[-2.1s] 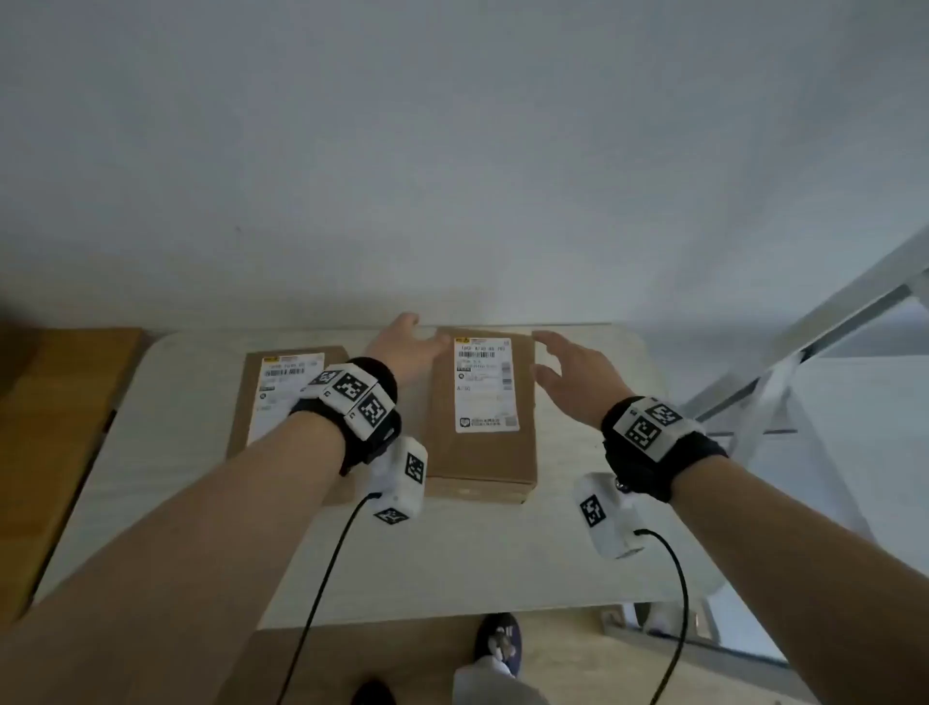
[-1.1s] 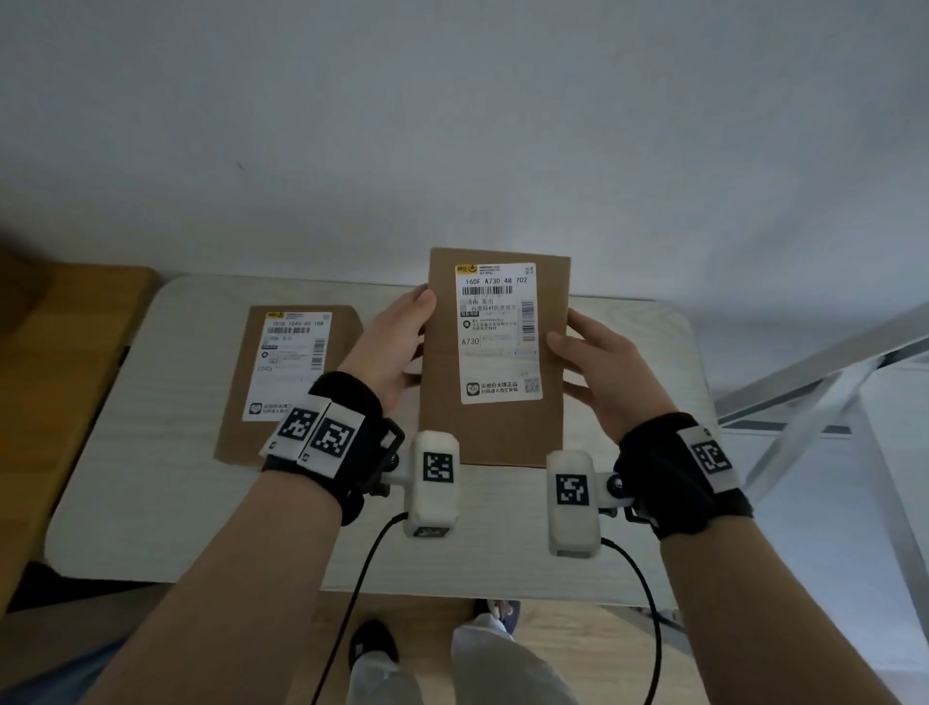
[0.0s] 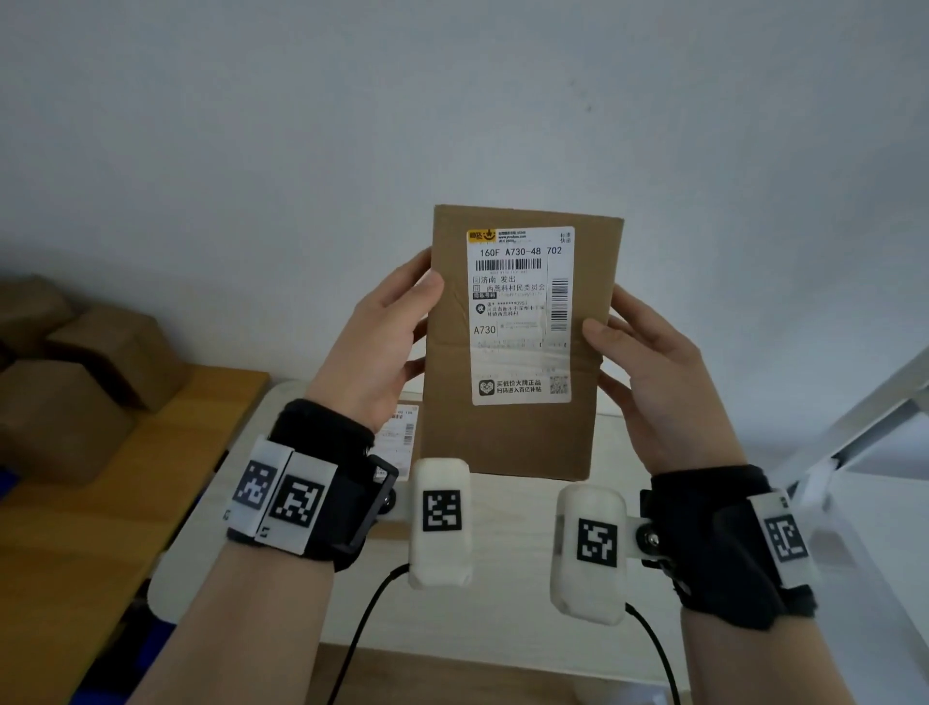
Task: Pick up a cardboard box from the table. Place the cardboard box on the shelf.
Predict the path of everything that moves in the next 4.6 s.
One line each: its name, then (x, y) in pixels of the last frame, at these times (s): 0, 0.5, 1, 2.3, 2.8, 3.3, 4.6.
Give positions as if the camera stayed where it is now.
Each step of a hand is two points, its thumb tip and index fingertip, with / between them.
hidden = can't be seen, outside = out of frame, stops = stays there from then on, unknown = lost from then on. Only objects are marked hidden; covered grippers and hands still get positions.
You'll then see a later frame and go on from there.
larger cardboard box with shipping label: (520, 342) (506, 337) (497, 313) hidden hidden hidden hidden
left hand: (436, 273)/(453, 243) (427, 269)/(443, 240) (420, 243)/(440, 220) unknown
right hand: (588, 326)/(589, 276) (574, 318)/(574, 270) (559, 308)/(568, 246) unknown

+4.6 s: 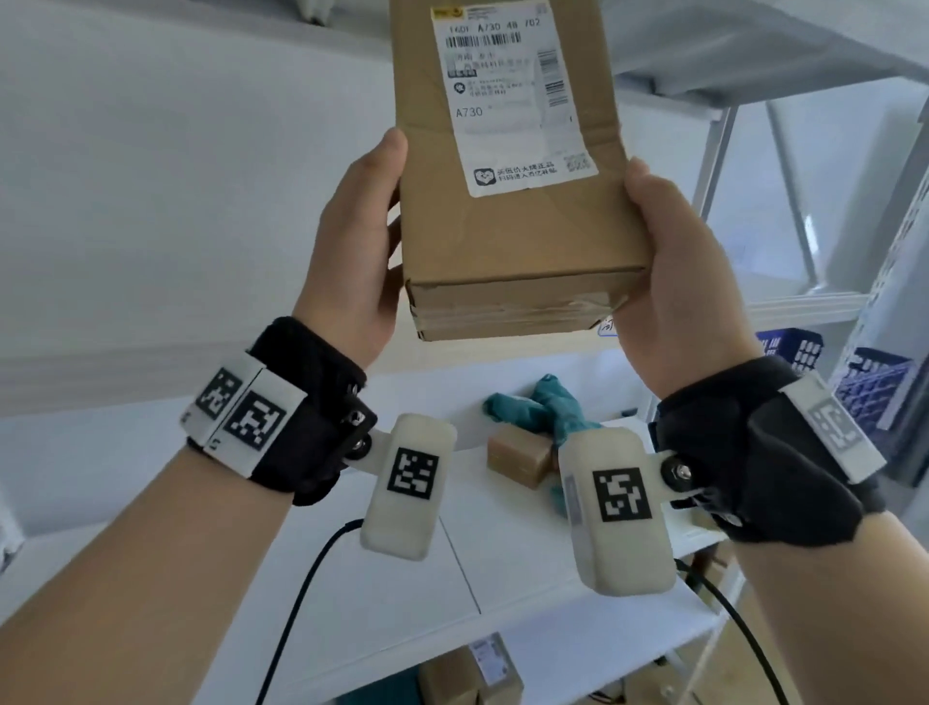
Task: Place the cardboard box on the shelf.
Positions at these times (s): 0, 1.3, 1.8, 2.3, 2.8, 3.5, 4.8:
larger cardboard box with shipping label: (515, 160) (624, 247) (622, 251) (619, 261) (619, 261) hidden hidden
left hand: (404, 137)/(441, 145) (575, 196)/(584, 222) (558, 204)/(565, 227) (553, 207)/(580, 209) (494, 429)/(414, 395) outside outside
right hand: (626, 173)/(584, 173) (627, 204)/(598, 221) (620, 210)/(615, 235) (648, 203)/(614, 184) (564, 405)/(507, 388) outside outside

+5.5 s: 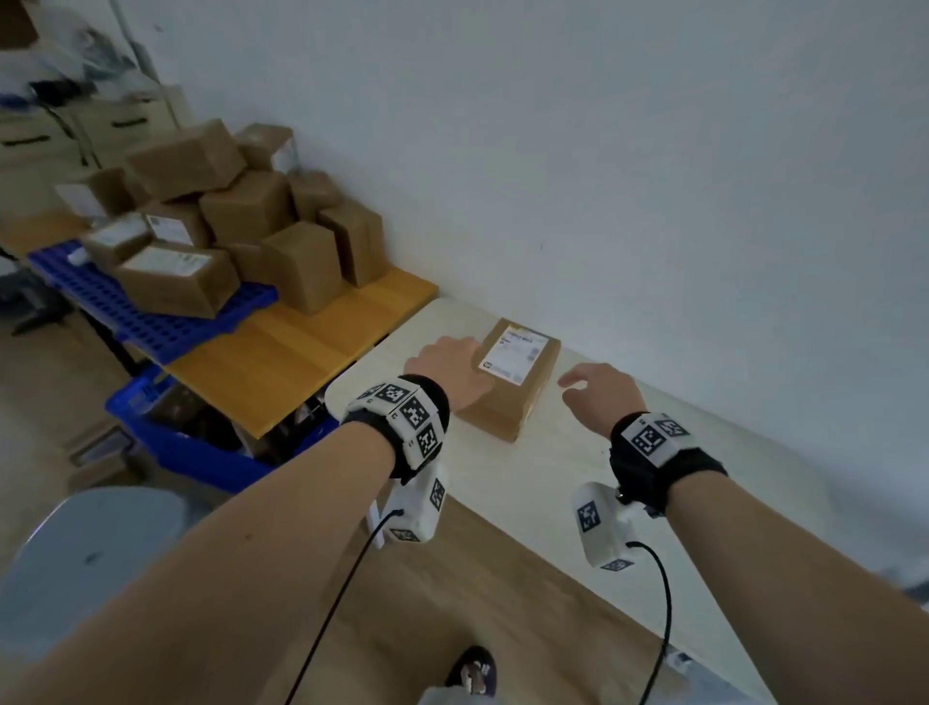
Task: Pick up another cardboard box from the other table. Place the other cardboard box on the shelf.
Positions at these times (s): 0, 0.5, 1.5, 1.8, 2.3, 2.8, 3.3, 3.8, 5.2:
smaller cardboard box with shipping label: (507, 378) (507, 378) (514, 364) (527, 327) (557, 249) (572, 171) (562, 158) (557, 154) (711, 232)
left hand: (491, 375)/(477, 347) (490, 324)/(476, 315) (506, 328)/(506, 345) (518, 292)/(520, 306) (547, 208)/(556, 217) (539, 111)/(569, 137) (529, 99)/(555, 121) (523, 96)/(548, 115) (666, 193)/(695, 188)
right hand: (572, 391)/(555, 386) (545, 349)/(556, 340) (540, 340)/(542, 357) (560, 303)/(561, 314) (606, 229)/(606, 235) (633, 156)/(635, 147) (623, 144)/(632, 132) (617, 142)/(627, 128) (788, 241)/(789, 234)

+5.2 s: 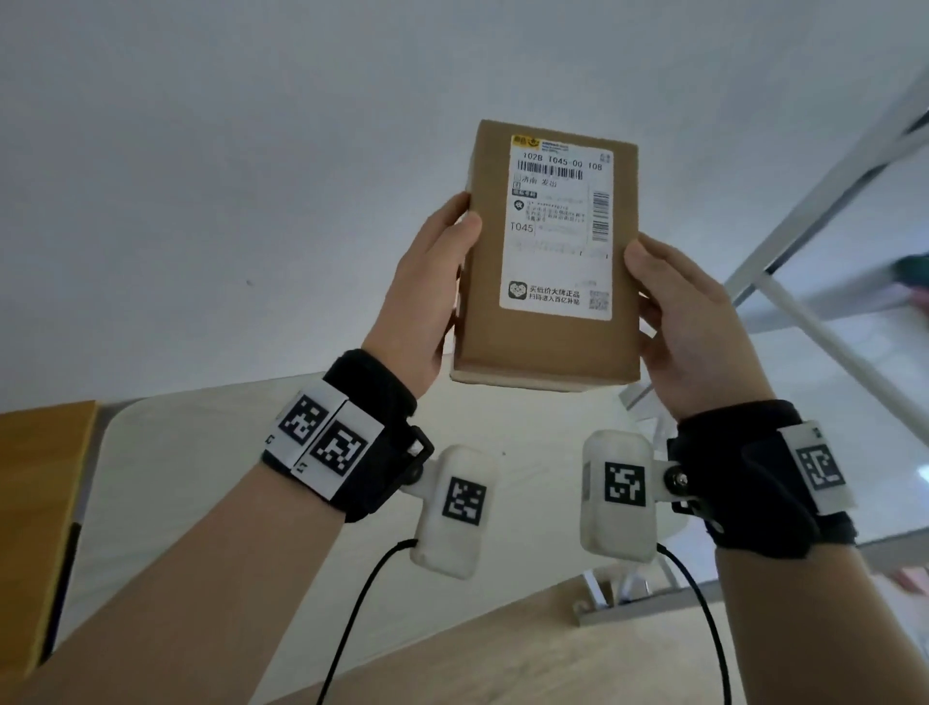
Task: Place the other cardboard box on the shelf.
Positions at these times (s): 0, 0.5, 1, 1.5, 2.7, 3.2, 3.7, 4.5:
smaller cardboard box with shipping label: (550, 257) outside hidden outside outside outside outside outside
left hand: (469, 217)/(480, 190) outside unknown
right hand: (631, 248)/(610, 230) outside unknown

